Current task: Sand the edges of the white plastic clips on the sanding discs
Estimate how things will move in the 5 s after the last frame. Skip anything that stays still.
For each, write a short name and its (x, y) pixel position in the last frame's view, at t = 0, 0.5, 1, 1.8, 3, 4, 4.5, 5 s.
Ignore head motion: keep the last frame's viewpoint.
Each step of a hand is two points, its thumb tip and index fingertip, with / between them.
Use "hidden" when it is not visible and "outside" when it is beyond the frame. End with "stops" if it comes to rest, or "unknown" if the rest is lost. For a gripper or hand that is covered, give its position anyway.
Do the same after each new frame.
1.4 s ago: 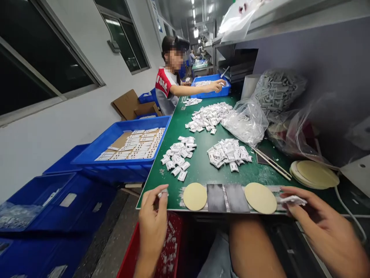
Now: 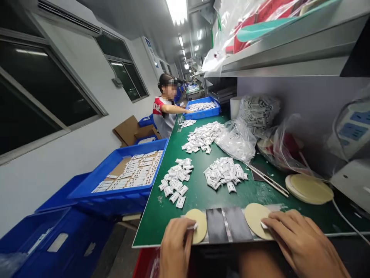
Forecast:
white plastic clip: (192, 226) (195, 220) (194, 218) (193, 201) (190, 208) (171, 200) (185, 210) (185, 216)
white plastic clip: (265, 225) (259, 217) (254, 213) (258, 205) (258, 206) (256, 214) (256, 218) (256, 212)
left hand: (191, 221)/(196, 220) (191, 218)/(196, 218) (192, 222)/(197, 222) (193, 205)/(196, 198) (189, 215)/(194, 207) (172, 202)/(171, 191) (184, 213)/(189, 207) (186, 216)/(191, 213)
right hand: (269, 218)/(259, 214) (270, 214)/(257, 214) (265, 215)/(256, 216) stops

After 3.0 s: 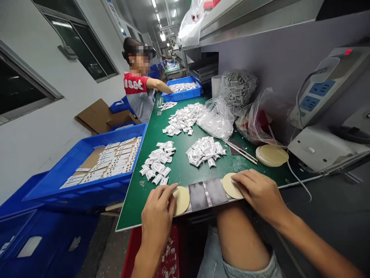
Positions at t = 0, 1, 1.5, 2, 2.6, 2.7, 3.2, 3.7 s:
white plastic clip: (173, 193) (153, 188) (168, 196) (169, 201) (161, 191) (162, 192) (159, 194) (162, 196)
white plastic clip: (234, 181) (233, 188) (233, 191) (232, 187) (234, 183) (237, 184) (321, 247) hidden
left hand: (173, 199)/(178, 191) (154, 190)/(153, 180) (168, 198)/(173, 192) (170, 201)/(174, 198) (159, 196)/(164, 189) (159, 196)/(163, 189) (161, 196)/(163, 187) (161, 201)/(162, 193)

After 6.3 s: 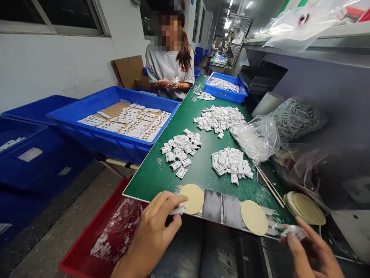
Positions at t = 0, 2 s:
white plastic clip: (179, 209) (183, 190)
white plastic clip: (293, 232) (278, 217)
left hand: (178, 207)/(187, 203) (183, 191)/(182, 187)
right hand: (286, 228)/(290, 215) (277, 222)/(274, 210)

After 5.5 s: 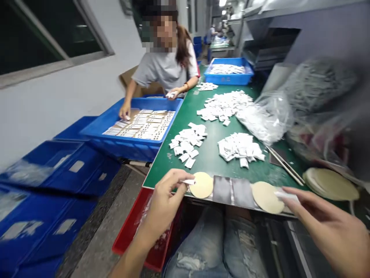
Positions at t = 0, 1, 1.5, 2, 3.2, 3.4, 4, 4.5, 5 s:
white plastic clip: (188, 181) (198, 171) (213, 162) (223, 186) (198, 178) (196, 175) (202, 203) (226, 185) (235, 157)
white plastic clip: hidden (282, 177) (261, 169) (251, 198) (280, 180) (283, 182) (271, 242) (247, 192) (245, 160)
left hand: (186, 182)/(193, 180) (207, 181)/(206, 178) (217, 166)/(218, 163) (228, 189)/(227, 183) (202, 178)/(202, 174) (198, 174)/(198, 171) (205, 192)/(204, 191) (227, 183)/(226, 179) (241, 156)/(240, 155)

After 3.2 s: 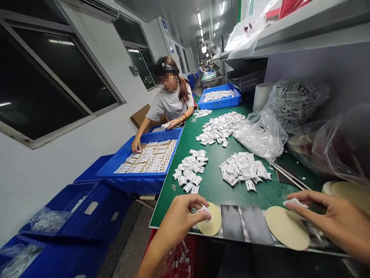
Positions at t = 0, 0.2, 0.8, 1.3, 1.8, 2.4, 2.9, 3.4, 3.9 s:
white plastic clip: (203, 211) (201, 207) (211, 243) (233, 217) (236, 182) hidden hidden hidden hidden
white plastic clip: (295, 204) (299, 207) outside (259, 224) (248, 185) hidden hidden hidden hidden
white plastic clip: hidden hidden hidden hidden hidden hidden (184, 190) (177, 184) (174, 188)
white plastic clip: hidden hidden hidden hidden hidden hidden (206, 161) (251, 146) (269, 173)
left hand: (207, 211)/(207, 206) (203, 206)/(203, 203) (212, 229)/(212, 227) (234, 214)/(232, 210) (241, 181)/(242, 179) (198, 194)/(196, 188) (186, 189)/(189, 185) (178, 185)/(177, 178) (180, 186)/(173, 179)
right hand: (287, 209)/(288, 208) (291, 211)/(292, 212) (294, 253)/(293, 253) (260, 219)/(259, 219) (250, 183)/(249, 181) (219, 167)/(218, 164) (205, 165)/(206, 160) (249, 146)/(246, 149) (264, 170)/(266, 169)

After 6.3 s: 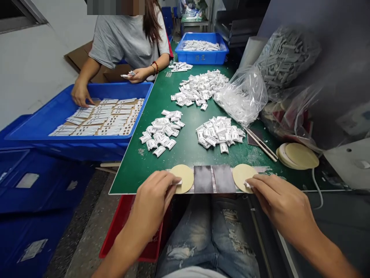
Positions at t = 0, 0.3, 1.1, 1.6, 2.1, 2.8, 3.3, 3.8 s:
white plastic clip: (178, 182) (179, 180) (178, 204) (183, 173) (181, 174) (185, 170) (184, 165) (196, 182)
white plastic clip: (248, 185) (247, 183) (254, 200) (250, 178) (247, 177) (245, 173) (243, 169) (241, 184)
left hand: (179, 176)/(182, 177) (180, 174)/(182, 176) (176, 195)/(181, 196) (183, 173)/(185, 170) (179, 177)/(182, 176) (180, 178)/(183, 178) (180, 175)/(181, 176) (191, 180)/(193, 182)
right hand: (252, 179)/(247, 177) (251, 178)/(246, 177) (263, 193)/(255, 186) (252, 177)/(248, 170) (254, 180)/(249, 176) (254, 181)/(249, 177) (252, 180)/(249, 180) (245, 185)/(240, 185)

